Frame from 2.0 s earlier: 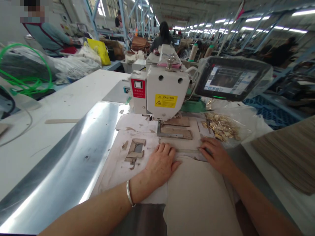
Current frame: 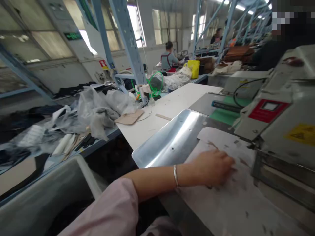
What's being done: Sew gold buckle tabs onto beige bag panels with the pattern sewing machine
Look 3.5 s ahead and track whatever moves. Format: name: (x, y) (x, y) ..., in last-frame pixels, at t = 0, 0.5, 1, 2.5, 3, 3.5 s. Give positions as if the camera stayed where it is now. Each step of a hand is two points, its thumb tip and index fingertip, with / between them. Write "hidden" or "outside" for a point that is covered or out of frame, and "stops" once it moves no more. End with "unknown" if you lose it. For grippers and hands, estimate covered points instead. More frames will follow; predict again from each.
narrow beige strip: (164, 117) (160, 115) (188, 123) outside outside outside
left hand: (232, 172)/(227, 166) (167, 122)/(169, 122) (183, 128)/(186, 125) outside/(307, 182) (313, 209)/(311, 189) outside/(314, 190)

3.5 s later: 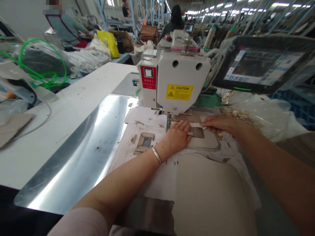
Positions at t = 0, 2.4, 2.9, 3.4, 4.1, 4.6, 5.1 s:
narrow beige strip: (195, 125) (188, 126) (186, 126) (168, 124) (166, 120) (181, 122) (186, 122)
left hand: (192, 136)/(190, 126) (179, 134)/(172, 126) (177, 134)/(171, 125) (162, 133)/(156, 125) (158, 129)/(152, 122) (167, 136)/(166, 126) (173, 143)/(171, 132)

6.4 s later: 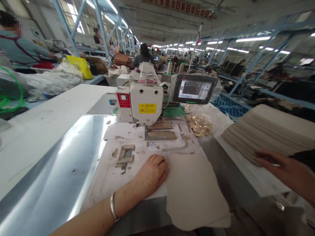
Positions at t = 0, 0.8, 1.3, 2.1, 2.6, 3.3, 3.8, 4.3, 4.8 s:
left hand: (166, 172)/(167, 171) (149, 180)/(154, 177) (150, 178)/(154, 177) (178, 142)/(176, 145) (183, 127)/(181, 129) (183, 124)/(183, 125) (186, 128)/(185, 130) (193, 121)/(190, 120) (187, 114)/(185, 116)
right hand: (245, 158)/(244, 153) (194, 137)/(191, 136) (198, 132)/(196, 132) (207, 124)/(213, 117) (209, 125)/(208, 125) (210, 128)/(213, 126) (209, 129)/(212, 127) (209, 129)/(210, 130) (215, 124)/(215, 125)

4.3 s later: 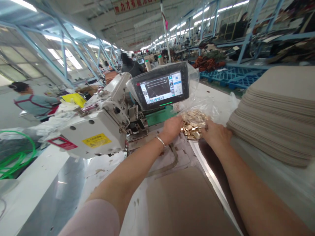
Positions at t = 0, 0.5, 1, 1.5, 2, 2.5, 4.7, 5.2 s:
clear plastic bag of gold buckles: (196, 123) (194, 122) (196, 122) (192, 121) (192, 118) (192, 122) (187, 126) (189, 122)
left hand: (181, 123)/(179, 122) (174, 116)/(174, 118) (179, 104)/(184, 109) (174, 108)/(176, 110) (175, 108)/(177, 109) (179, 114)/(177, 116) (183, 141)/(180, 133) (178, 132)/(178, 135)
right hand: (203, 128)/(206, 127) (209, 120)/(210, 121) (211, 114)/(214, 119) (212, 112)/(214, 116) (214, 112)/(216, 115) (212, 117)/(217, 117) unknown

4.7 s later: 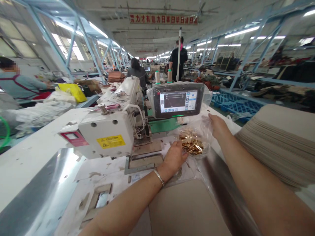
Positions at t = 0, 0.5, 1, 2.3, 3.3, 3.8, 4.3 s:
left hand: (187, 154)/(185, 146) (184, 145)/(183, 147) (183, 150)/(182, 154) (180, 153)/(183, 150) (178, 124)/(180, 129) (186, 127)/(183, 128) (195, 125)/(191, 126)

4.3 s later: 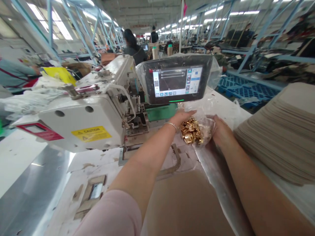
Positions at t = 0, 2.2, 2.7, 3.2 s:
clear plastic bag of gold buckles: (196, 128) (195, 138) (196, 135) (192, 136)
left hand: (197, 111)/(193, 113) (184, 114)/(184, 109) (191, 145)/(189, 129) (177, 152)/(180, 149)
right hand: (213, 114)/(209, 118) (217, 118)/(212, 122) (193, 144)/(202, 130) (192, 144)/(210, 123)

